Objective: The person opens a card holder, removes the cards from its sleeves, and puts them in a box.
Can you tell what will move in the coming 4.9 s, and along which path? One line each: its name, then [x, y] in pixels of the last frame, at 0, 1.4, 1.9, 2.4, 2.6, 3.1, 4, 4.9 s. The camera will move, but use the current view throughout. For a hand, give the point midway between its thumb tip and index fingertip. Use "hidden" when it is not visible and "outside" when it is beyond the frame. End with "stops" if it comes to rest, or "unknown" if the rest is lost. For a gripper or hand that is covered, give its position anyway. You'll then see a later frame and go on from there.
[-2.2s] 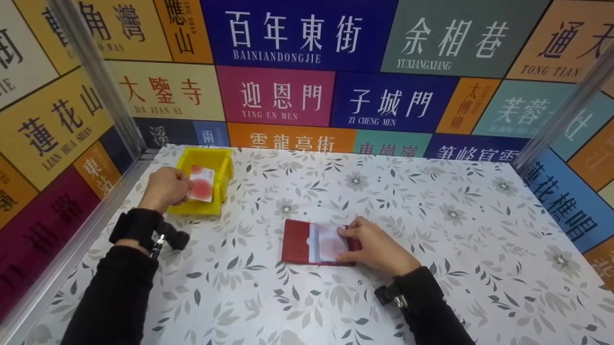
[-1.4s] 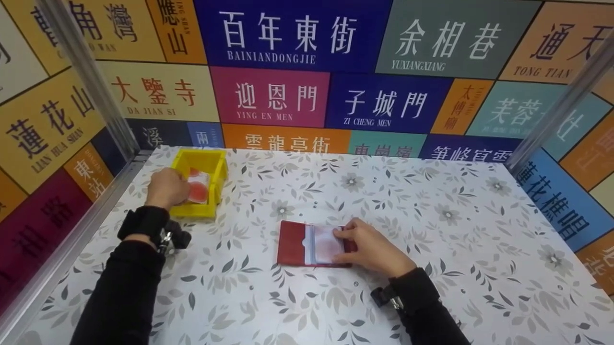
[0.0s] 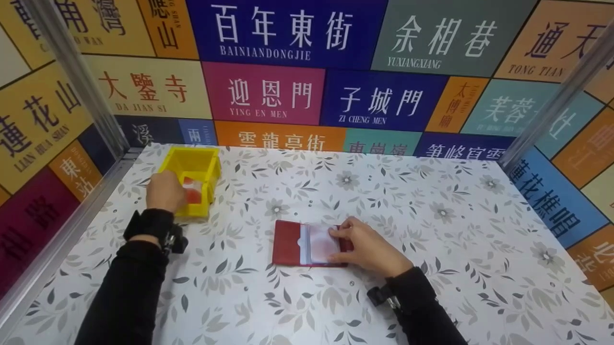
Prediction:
left hand: [187, 186] [251, 192] [305, 236] [320, 249] [323, 251] [324, 255] [326, 245] [332, 240]

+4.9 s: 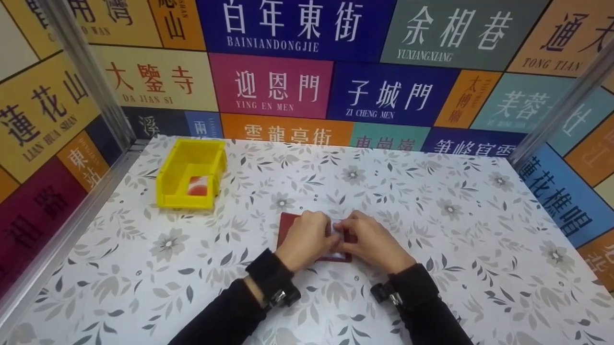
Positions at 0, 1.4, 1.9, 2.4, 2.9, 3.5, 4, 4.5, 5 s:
left hand: [338, 234] [328, 227] [302, 226] [294, 232] [293, 229] [301, 228] [318, 233] stops

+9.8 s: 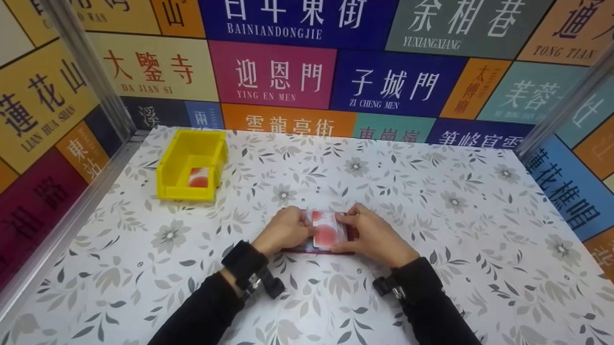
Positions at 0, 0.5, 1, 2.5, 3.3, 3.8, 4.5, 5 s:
red and white card: [325, 229] [326, 229] [326, 229] [323, 229] [320, 229] [318, 228] [313, 226] [312, 227]
left hand: [320, 228] [320, 227] [321, 228] [316, 227] [313, 226] [310, 225] stops

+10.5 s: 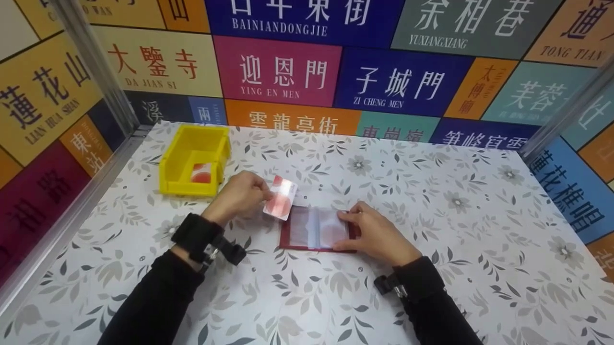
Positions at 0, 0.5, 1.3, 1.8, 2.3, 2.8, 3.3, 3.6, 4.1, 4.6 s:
red and white card: [280, 197] [265, 187] [241, 172] [226, 167] [218, 164] [209, 162] [202, 160] stops
left hand: [276, 194] [261, 184] [237, 171] [219, 166] [210, 161] [200, 159] [196, 158] stops

